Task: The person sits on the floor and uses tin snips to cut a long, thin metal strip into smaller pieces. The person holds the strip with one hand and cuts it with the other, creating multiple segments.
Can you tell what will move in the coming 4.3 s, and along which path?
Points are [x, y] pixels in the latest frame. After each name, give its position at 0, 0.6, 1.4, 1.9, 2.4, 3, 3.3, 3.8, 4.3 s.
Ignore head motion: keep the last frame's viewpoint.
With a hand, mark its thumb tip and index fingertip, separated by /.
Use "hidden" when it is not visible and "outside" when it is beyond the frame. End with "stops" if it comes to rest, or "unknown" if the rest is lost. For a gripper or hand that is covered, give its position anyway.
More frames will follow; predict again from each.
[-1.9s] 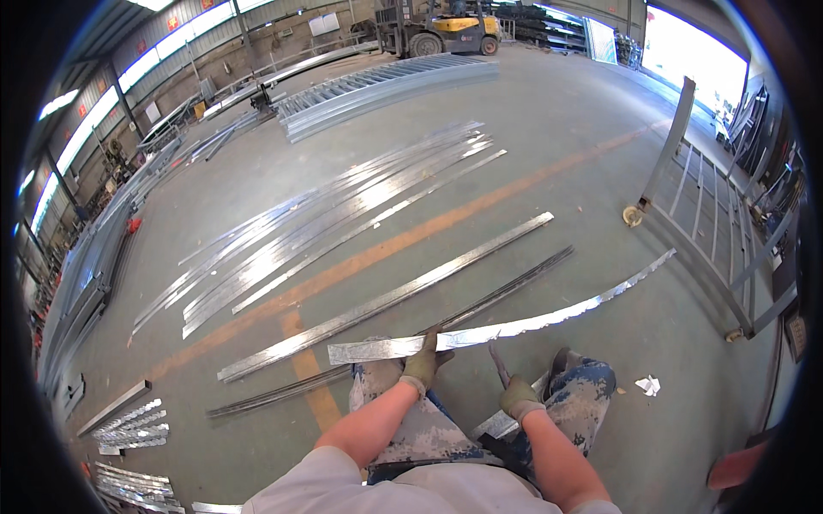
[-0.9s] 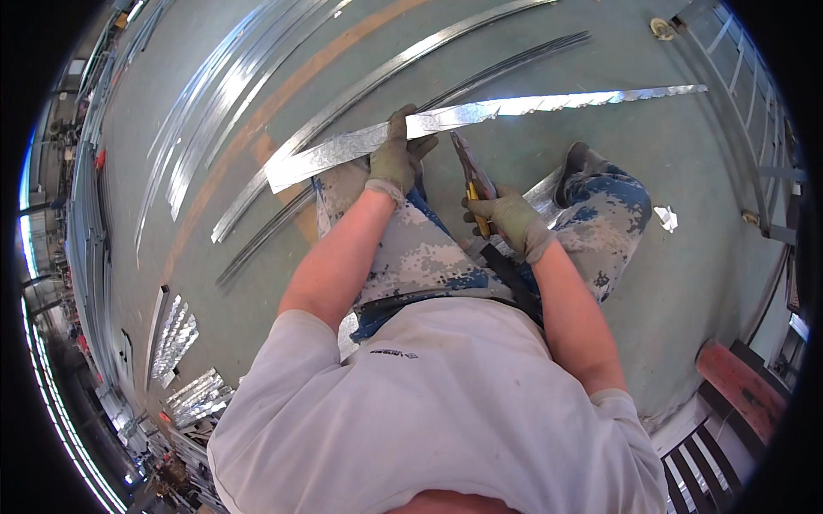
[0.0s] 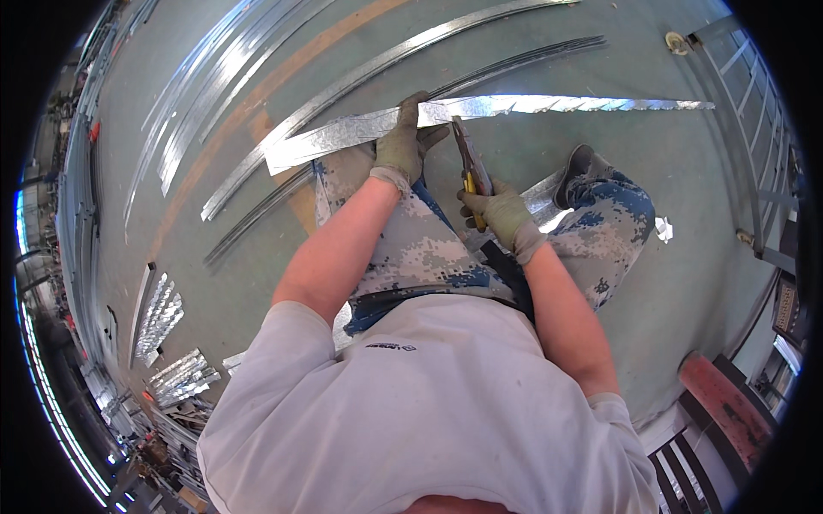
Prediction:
yellow-handled tin snips: [471, 168] [472, 169] [472, 169] [480, 159] [496, 141] [495, 131] [500, 125] [490, 164] [467, 166]
left hand: [412, 102]/[427, 96] [412, 101]/[428, 94] [417, 101]/[430, 97] [421, 100]/[431, 96] [436, 87]/[441, 87] [439, 80]/[447, 83] [429, 87]/[421, 74] [407, 105]/[410, 86] [403, 118]/[404, 91]
right hand: [460, 195]/[464, 185] [460, 196]/[465, 185] [458, 200]/[459, 183] [486, 188]/[492, 174] [512, 171]/[528, 152] [500, 138]/[532, 133] [518, 151]/[529, 132] [486, 193]/[492, 185] [456, 193]/[461, 187]

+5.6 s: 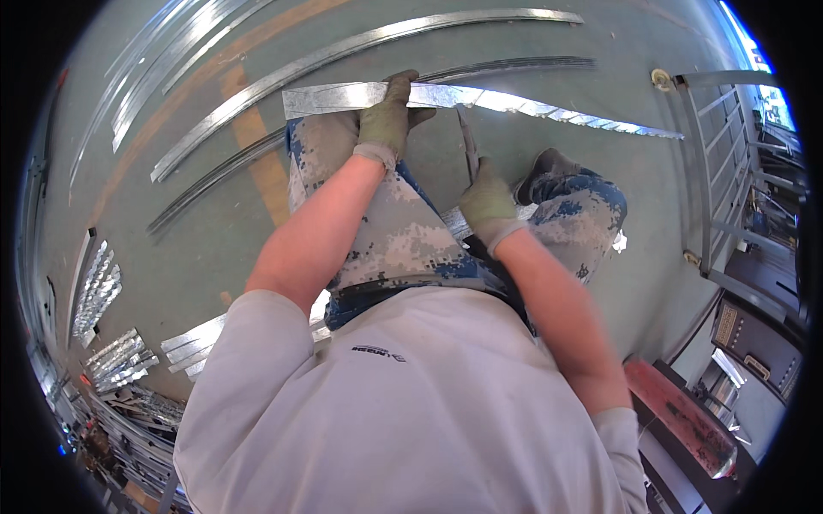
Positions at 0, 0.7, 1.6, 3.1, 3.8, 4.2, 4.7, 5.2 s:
long shiny metal strip: [489, 99] [513, 103] [503, 99] [505, 100] [525, 113] [527, 117] [542, 122] [556, 125]
yellow-handled tin snips: [471, 152] [498, 136] [444, 158] [446, 152] [473, 133] [471, 130] [469, 140] [484, 155]
left hand: [406, 76]/[418, 72] [415, 70]/[422, 68] [385, 69]/[414, 74] [392, 71]/[409, 68] [429, 60]/[437, 64] [421, 55]/[430, 65] [403, 100]/[399, 72] [422, 111]/[415, 84]
right hand: [473, 182]/[479, 164] [508, 166]/[516, 154] [435, 190]/[437, 178] [438, 185]/[441, 167] [473, 145]/[502, 147] [476, 151]/[504, 143] [474, 160]/[491, 151] [481, 180]/[487, 164]

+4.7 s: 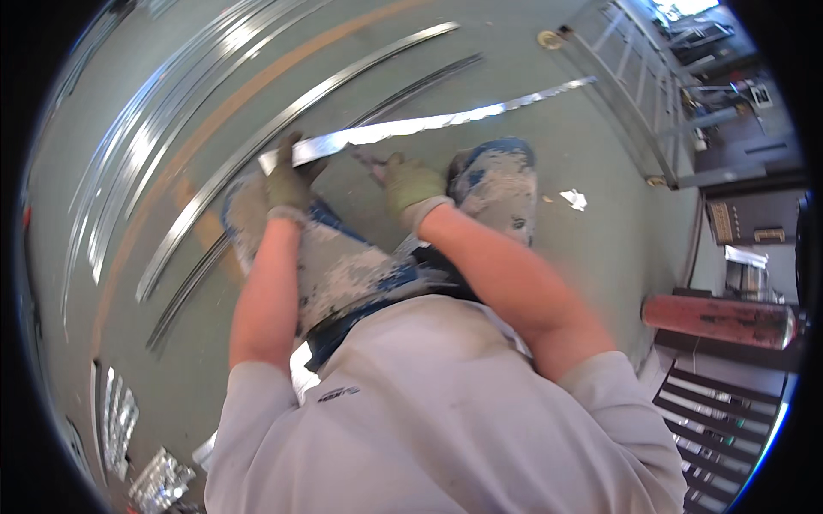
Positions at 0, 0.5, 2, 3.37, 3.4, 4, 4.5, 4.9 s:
yellow-handled tin snips: [375, 164] [399, 173] [377, 184] [392, 161] [393, 159] [379, 192] [358, 190] [356, 189]
left hand: [313, 155]/[302, 134] [331, 158]/[319, 139] [301, 136]/[320, 133] [312, 124]/[325, 127] [308, 125]/[323, 128] [299, 131]/[322, 133] stops
right hand: [385, 178]/[399, 165] [404, 194]/[406, 181] [371, 213]/[365, 201] [401, 178]/[407, 167] [402, 177]/[407, 166] [377, 215]/[380, 209] [355, 218]/[357, 211] [350, 212]/[350, 206]

